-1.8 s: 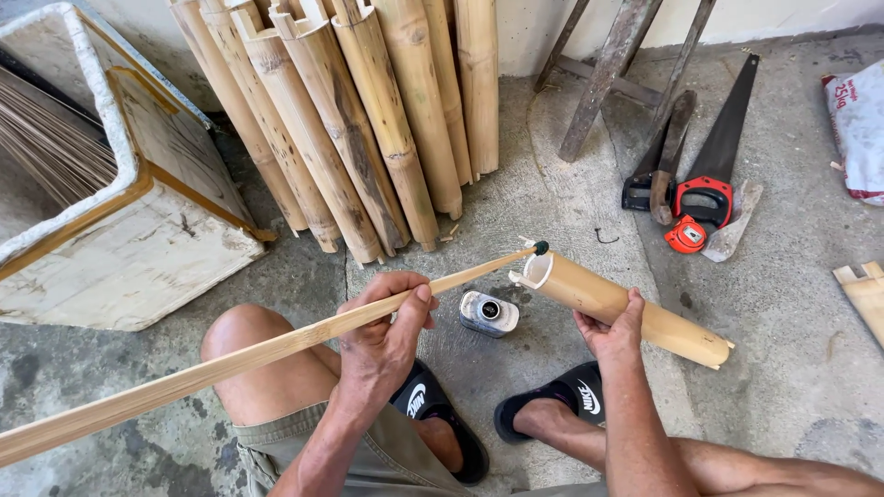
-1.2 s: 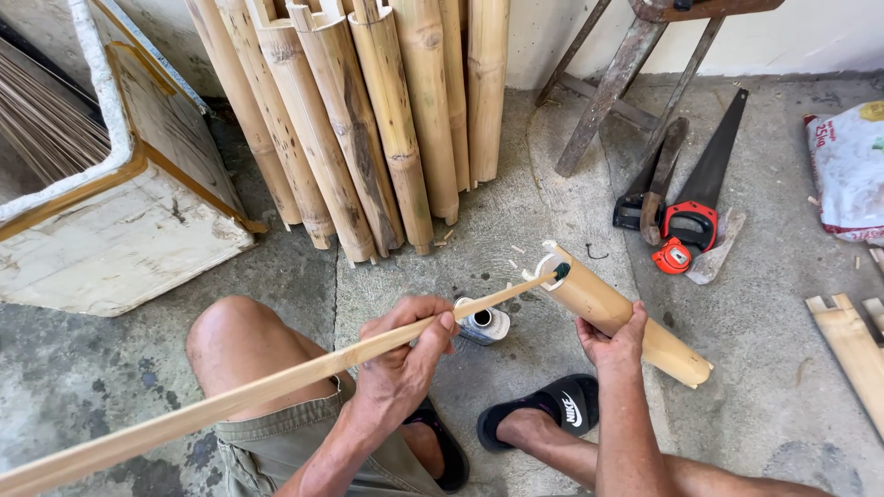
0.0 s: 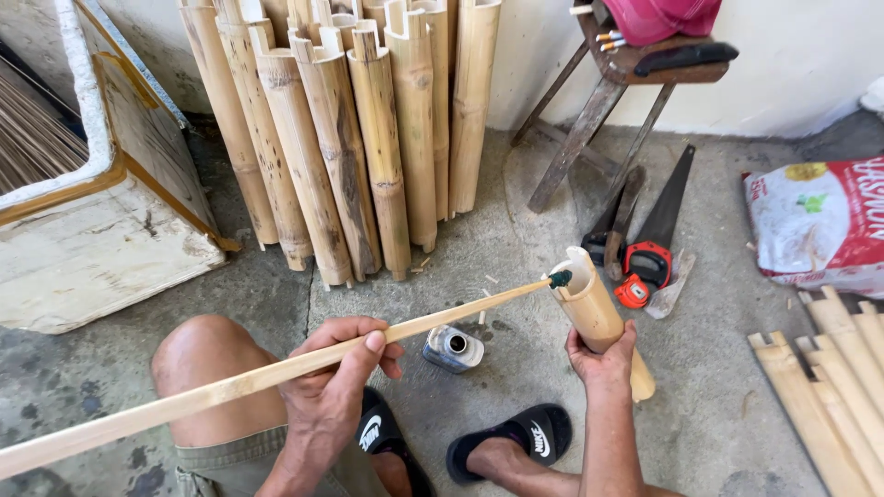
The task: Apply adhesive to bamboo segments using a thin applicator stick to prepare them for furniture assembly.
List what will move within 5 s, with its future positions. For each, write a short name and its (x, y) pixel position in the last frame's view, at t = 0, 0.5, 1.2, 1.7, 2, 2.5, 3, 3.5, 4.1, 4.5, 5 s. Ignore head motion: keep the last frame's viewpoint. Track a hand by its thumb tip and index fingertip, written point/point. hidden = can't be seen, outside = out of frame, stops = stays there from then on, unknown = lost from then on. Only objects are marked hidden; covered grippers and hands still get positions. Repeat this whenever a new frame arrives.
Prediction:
thin bamboo applicator stick with green tip: (269, 376) (239, 360) (245, 333) (274, 303) (275, 305) (283, 313) (278, 313) (236, 357) (299, 393) (326, 320) (284, 337)
short notched bamboo tube: (605, 326) (603, 313) (602, 313) (600, 314) (600, 315) (591, 312) (601, 316) (598, 318) (595, 319) (602, 318) (611, 347)
left hand: (374, 337)/(382, 329) (352, 329)/(362, 320) (352, 303)/(363, 298) (389, 278)/(400, 274) (388, 278)/(399, 273) (394, 285)/(405, 281) (387, 287)/(398, 284) (381, 316)/(392, 319) (436, 331)/(439, 337) (439, 307)/(448, 311) (379, 323)/(390, 327)

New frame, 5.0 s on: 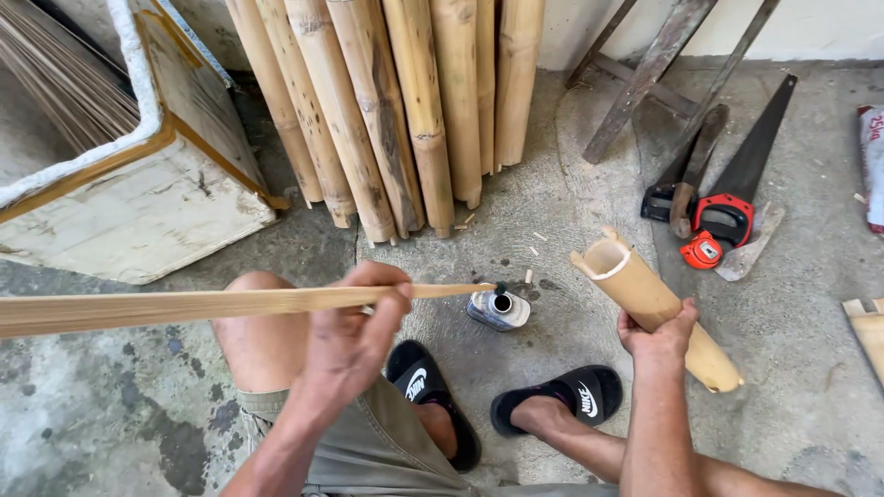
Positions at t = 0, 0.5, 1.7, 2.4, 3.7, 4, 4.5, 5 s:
thin bamboo applicator stick with green tip: (297, 300) (369, 300) (409, 280) (347, 296) (359, 321) (350, 350) (357, 371) (297, 363)
short notched bamboo tube: (660, 313) (655, 317) (650, 316) (642, 317) (643, 316) (641, 315) (650, 310) (653, 309)
left hand: (393, 287)/(405, 291) (456, 289)/(454, 287) (478, 292)/(480, 293) (426, 293)/(435, 295) (453, 289)/(459, 288) (448, 311)/(455, 308) (443, 330)/(450, 327) (398, 318)/(406, 311)
right hand: (694, 298)/(658, 294) (685, 299)/(649, 299) (674, 297)/(644, 302) (665, 295)/(639, 301) (660, 290)/(631, 305) (664, 290)/(635, 300) (680, 291)/(647, 297) (685, 290)/(649, 296)

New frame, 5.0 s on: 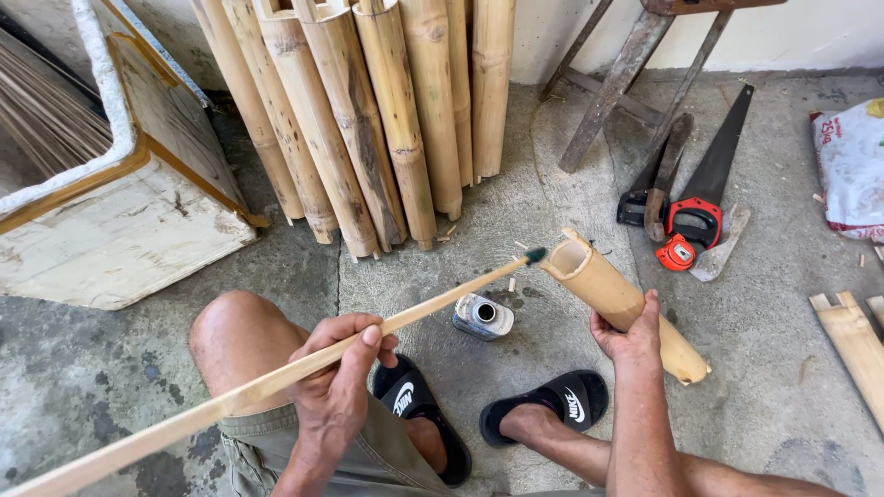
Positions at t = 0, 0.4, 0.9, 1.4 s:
thin bamboo applicator stick with green tip: (269, 384) (263, 358) (270, 357) (270, 351)
left hand: (371, 332)/(379, 325) (364, 316)/(370, 310) (373, 306)/(378, 299) (384, 300)/(394, 290)

